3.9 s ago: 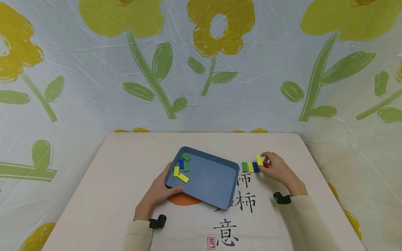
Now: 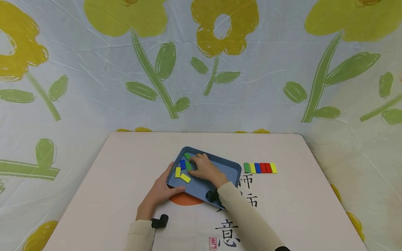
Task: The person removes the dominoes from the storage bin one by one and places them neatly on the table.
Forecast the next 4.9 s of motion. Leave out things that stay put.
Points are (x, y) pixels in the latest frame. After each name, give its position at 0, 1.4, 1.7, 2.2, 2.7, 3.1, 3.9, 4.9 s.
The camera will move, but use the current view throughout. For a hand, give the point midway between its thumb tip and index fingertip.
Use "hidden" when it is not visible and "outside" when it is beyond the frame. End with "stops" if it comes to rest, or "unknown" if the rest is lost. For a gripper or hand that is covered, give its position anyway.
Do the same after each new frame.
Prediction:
green domino: (188, 166) (207, 161) (224, 157) (251, 157) (270, 163) (279, 166) (279, 167) hidden
right hand: (188, 168) (208, 163) (225, 158) (253, 159) (271, 165) (281, 168) (280, 169) (244, 157)

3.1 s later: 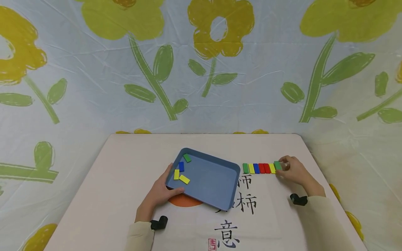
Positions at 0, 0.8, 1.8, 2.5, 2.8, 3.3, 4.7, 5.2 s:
yellow domino: (185, 179) (185, 179) (185, 179) (185, 179) (185, 179) (185, 179) (194, 171) (210, 165)
right hand: (279, 168) (278, 169) (242, 157) (205, 168) (193, 172) (184, 179) (192, 173) (209, 168)

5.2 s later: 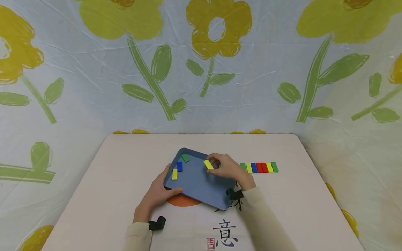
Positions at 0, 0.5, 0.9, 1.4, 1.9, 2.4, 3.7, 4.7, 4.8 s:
yellow domino: (209, 165) (226, 162) (243, 159) (265, 158) (278, 163) (281, 166) stops
right hand: (207, 168) (225, 165) (243, 162) (265, 161) (279, 166) (281, 170) (228, 151) (182, 168) (181, 167)

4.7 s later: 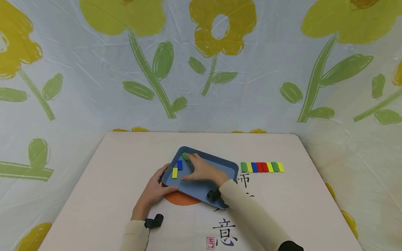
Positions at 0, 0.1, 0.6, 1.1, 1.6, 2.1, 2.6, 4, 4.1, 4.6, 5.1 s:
blue domino: (180, 165) (180, 165) (180, 165) (181, 165) (184, 165) (195, 161) (202, 159) (264, 161) (269, 162) (285, 164) (287, 166)
right hand: (183, 167) (181, 167) (179, 166) (179, 167) (182, 167) (194, 163) (201, 161) (264, 163) (269, 164) (285, 167) (287, 170)

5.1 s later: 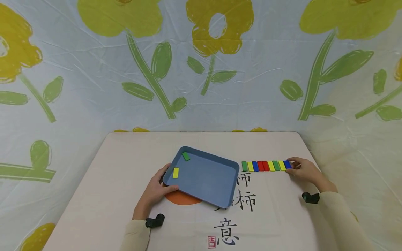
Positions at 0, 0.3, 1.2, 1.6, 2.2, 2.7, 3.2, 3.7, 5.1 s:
yellow domino: (176, 172) (176, 172) (176, 172) (176, 172) (176, 172) (176, 172) (176, 172) (176, 174) (196, 165)
right hand: (288, 168) (288, 168) (285, 163) (248, 152) (194, 168) (181, 172) (177, 176) (175, 177) (195, 167)

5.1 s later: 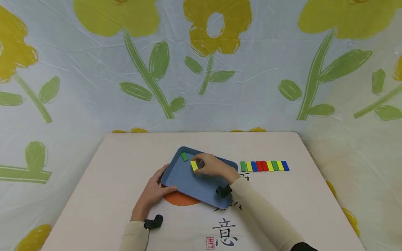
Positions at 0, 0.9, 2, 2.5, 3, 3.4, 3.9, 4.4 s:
yellow domino: (194, 166) (249, 164) (291, 164) stops
right hand: (193, 167) (249, 165) (291, 166) (293, 168) (292, 166) (279, 158) (253, 153) (229, 156)

